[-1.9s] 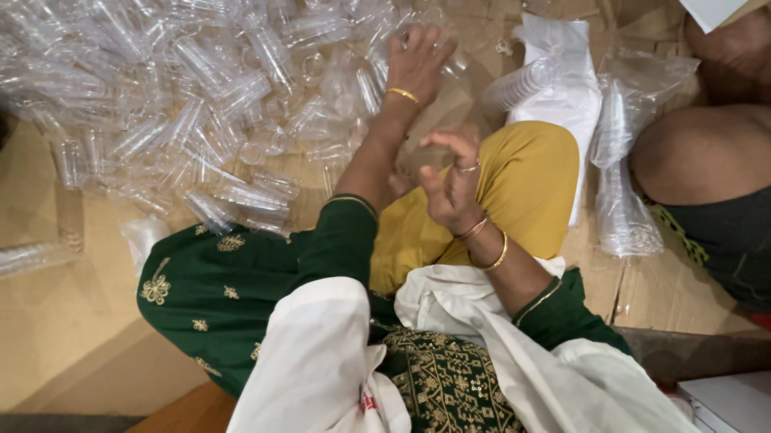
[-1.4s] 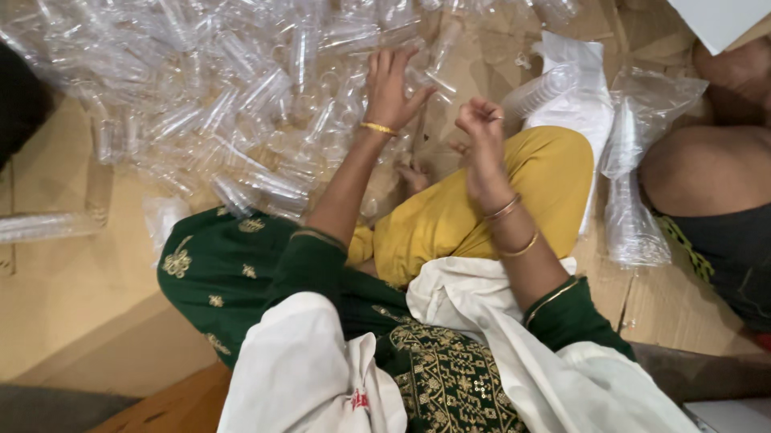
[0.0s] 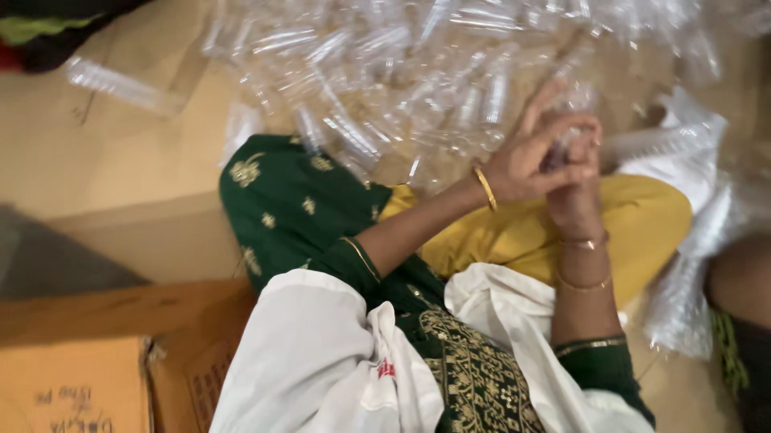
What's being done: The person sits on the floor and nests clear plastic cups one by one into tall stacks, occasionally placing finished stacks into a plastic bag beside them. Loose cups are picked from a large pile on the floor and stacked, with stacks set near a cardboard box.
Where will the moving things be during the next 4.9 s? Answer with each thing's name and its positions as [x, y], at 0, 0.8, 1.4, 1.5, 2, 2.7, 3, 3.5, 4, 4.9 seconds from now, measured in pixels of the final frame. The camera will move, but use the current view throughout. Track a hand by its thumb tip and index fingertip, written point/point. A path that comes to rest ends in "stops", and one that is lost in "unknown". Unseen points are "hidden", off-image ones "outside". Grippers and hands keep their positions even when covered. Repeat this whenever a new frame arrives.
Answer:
stack of clear plastic cups: [571, 126] [567, 132] [558, 132] [562, 135] [497, 210] [500, 224] [519, 196] [575, 144] [562, 140] [493, 136]
plastic bag with stacked cups: [241, 126] [241, 126] [252, 123] [234, 117] [435, 27] [654, 106] [661, 105] stops
short stack of clear plastic cups: hidden hidden hidden hidden hidden hidden hidden hidden [471, 88] [453, 100]
left hand: [580, 163]/[580, 111] [254, 159]/[204, 142] [259, 145]/[228, 114] [251, 136]/[216, 111] [418, 106]/[429, 97] [589, 132]/[624, 83] [550, 93]/[581, 70] [528, 92]/[555, 54] [487, 122]/[500, 97] [494, 144]/[483, 108]
right hand: [564, 145]/[555, 126] [569, 137]/[558, 127] [561, 137]/[554, 126] [560, 141]/[554, 131] [521, 238]/[491, 211] [524, 254]/[477, 218] [538, 223]/[490, 186] [615, 143]/[548, 114] [605, 139]/[553, 116] [487, 166]/[519, 124]

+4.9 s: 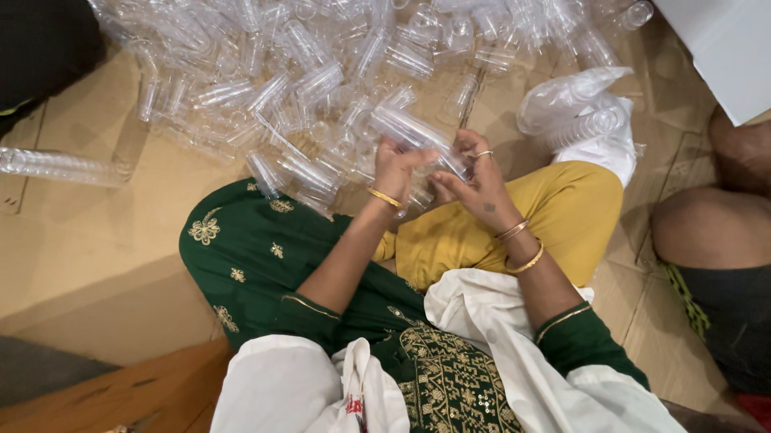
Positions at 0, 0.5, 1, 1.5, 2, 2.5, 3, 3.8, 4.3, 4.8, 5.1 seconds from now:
stack of clear plastic cups: [436, 149] [445, 156] [493, 143] [507, 144] [518, 152] [514, 154] [459, 147] [456, 157] [474, 150] [466, 145] [448, 159]
short stack of clear plastic cups: [393, 123] [379, 115] [336, 111] [344, 115] [352, 117] [353, 119] [364, 119] [400, 128] [401, 128] [392, 116] [408, 122]
left hand: [438, 156]/[421, 126] [401, 119]/[395, 112] [355, 110]/[335, 100] [362, 121]/[335, 104] [372, 124]/[327, 94] [374, 129]/[329, 98] [396, 139]/[365, 102] [394, 152]/[377, 109] [387, 154]/[364, 122] [381, 137]/[352, 100] [401, 152]/[381, 103]
right hand: [436, 177]/[456, 134] [463, 160]/[449, 148] [522, 133]/[467, 141] [541, 137]/[484, 139] [540, 139]/[489, 135] [551, 144]/[488, 141] [451, 171]/[473, 123] [436, 179]/[475, 137] [468, 168]/[475, 138] [449, 175]/[470, 125] [433, 185]/[461, 127]

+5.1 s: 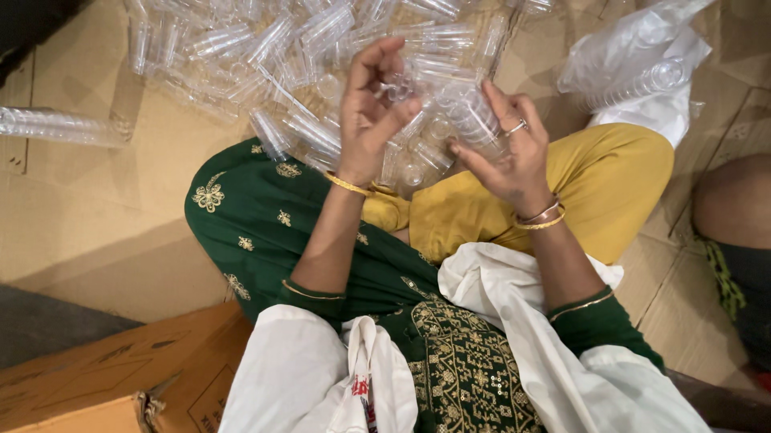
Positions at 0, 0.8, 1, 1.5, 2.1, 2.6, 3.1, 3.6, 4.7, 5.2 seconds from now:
stack of clear plastic cups: [472, 118] [470, 104] [483, 97] [497, 90] [514, 97] [525, 74] [520, 80] [556, 93] [595, 87] [574, 95]
short stack of clear plastic cups: [428, 75] [330, 41] [339, 38] [379, 15] [443, 23] [501, 13] hidden hidden hidden hidden
few nested clear plastic cups: hidden hidden hidden hidden hidden hidden hidden hidden [534, 62] [514, 87]
left hand: [419, 110]/[397, 50] [389, 90]/[360, 31] [399, 94]/[369, 20] [393, 48]/outside [418, 20]/outside [511, 55]/outside [530, 51]/outside [457, 43]/[450, 31] [441, 78]/[450, 44] [471, 73]/[508, 29]
right hand: [453, 148]/[489, 80] [477, 139]/[504, 82] [499, 132]/[511, 82] [521, 116]/[510, 78] [589, 90]/[523, 68] [605, 89]/[547, 39] [559, 122]/[520, 58] [570, 117]/[533, 83] [631, 84]/[568, 85] [620, 87]/[561, 98]

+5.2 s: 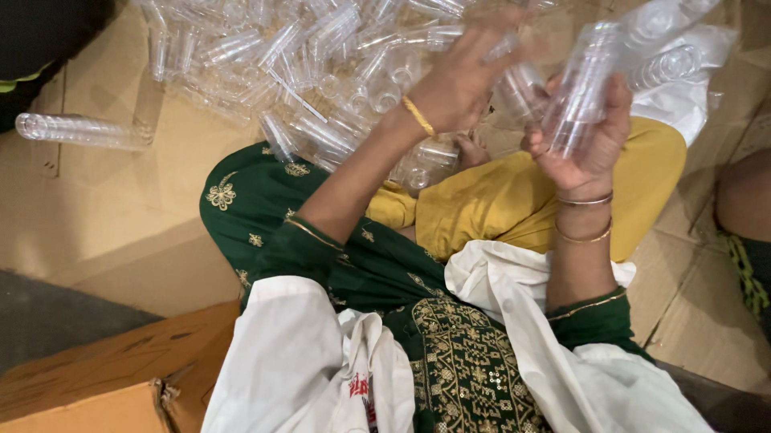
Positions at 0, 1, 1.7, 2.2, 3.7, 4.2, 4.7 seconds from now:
stack of clear plastic cups: [582, 90] [563, 120] [569, 127] [559, 130] outside hidden hidden
few nested clear plastic cups: [520, 84] [477, 100] [479, 92] [478, 89] hidden hidden hidden
left hand: [477, 72]/[512, 27] [458, 78]/[459, 47] [452, 103]/[464, 47] [440, 102]/[456, 40] [501, 140]/[492, 78] [458, 192]/[454, 173] [455, 191]/[452, 173]
right hand: [630, 81]/[568, 94] [613, 113]/[541, 121] [615, 129]/[541, 124] [595, 141]/[528, 131] outside outside outside

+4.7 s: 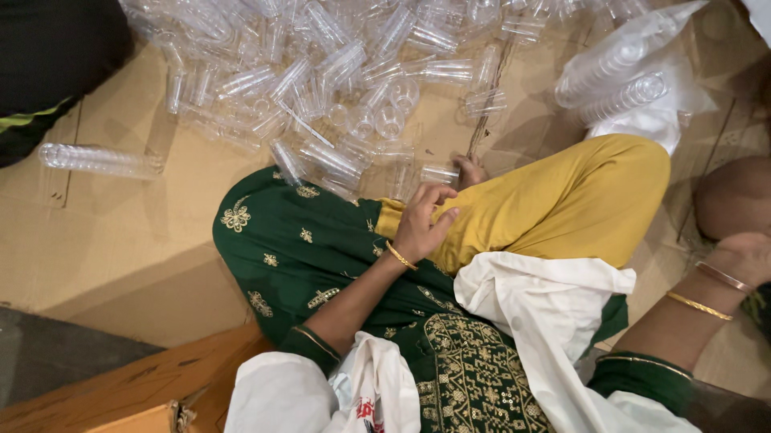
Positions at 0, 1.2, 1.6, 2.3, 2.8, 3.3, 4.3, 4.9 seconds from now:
stack of clear plastic cups: [484, 103] [484, 103] [484, 103] [484, 103] [497, 107] [497, 101] [498, 103] [512, 104]
clear plastic cup: [446, 71] [446, 71] [446, 71] [446, 71] [446, 71] [463, 65] [466, 99] [449, 74]
left hand: [455, 211]/[452, 194] [455, 211]/[452, 196] [453, 210]/[451, 194] [460, 177]/[454, 159] [486, 121]/[488, 86] [470, 70]/[474, 45] [454, 125]/[463, 83] [429, 96]/[430, 60]
right hand: [757, 204]/[758, 199] [738, 209]/[752, 205] [730, 194]/[749, 188] [642, 143]/[677, 130] [495, 120]/[494, 80] [478, 117]/[497, 92] [477, 115]/[501, 88] [487, 120]/[503, 91]

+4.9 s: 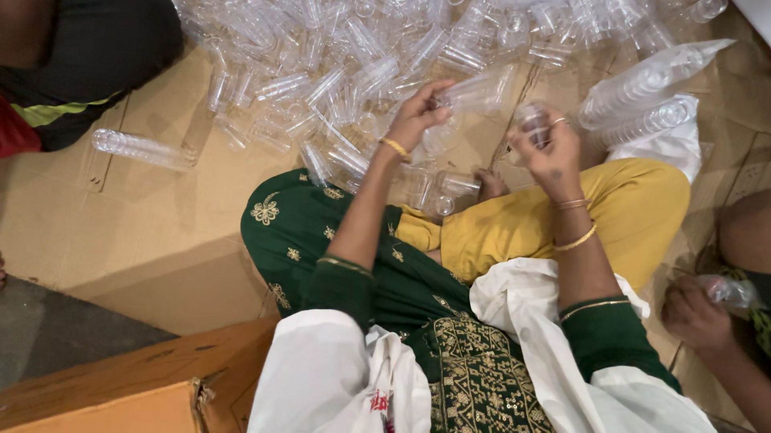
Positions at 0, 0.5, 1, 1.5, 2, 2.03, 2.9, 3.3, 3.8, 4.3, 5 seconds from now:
stack of clear plastic cups: [532, 125] [439, 199] [434, 206] [433, 207] [435, 206] [435, 207] [438, 205] [485, 164] [509, 160] [481, 167] [496, 151]
left hand: [453, 113]/[456, 80] [424, 192]/[429, 181] [416, 194]/[421, 185] [416, 196]/[421, 186] [418, 196]/[421, 187] [418, 196]/[421, 187] [419, 192]/[424, 184] [434, 140]/[434, 123] [445, 145]/[447, 124] [460, 170]/[498, 133] [481, 137]/[472, 94]
right hand: [507, 139]/[524, 113] [435, 226]/[435, 188] [430, 231]/[431, 199] [429, 232]/[429, 199] [431, 233]/[432, 201] [431, 233]/[431, 201] [434, 230]/[433, 197] [508, 159]/[472, 157] [544, 153]/[494, 153] [491, 187]/[490, 143] [542, 136]/[472, 139]

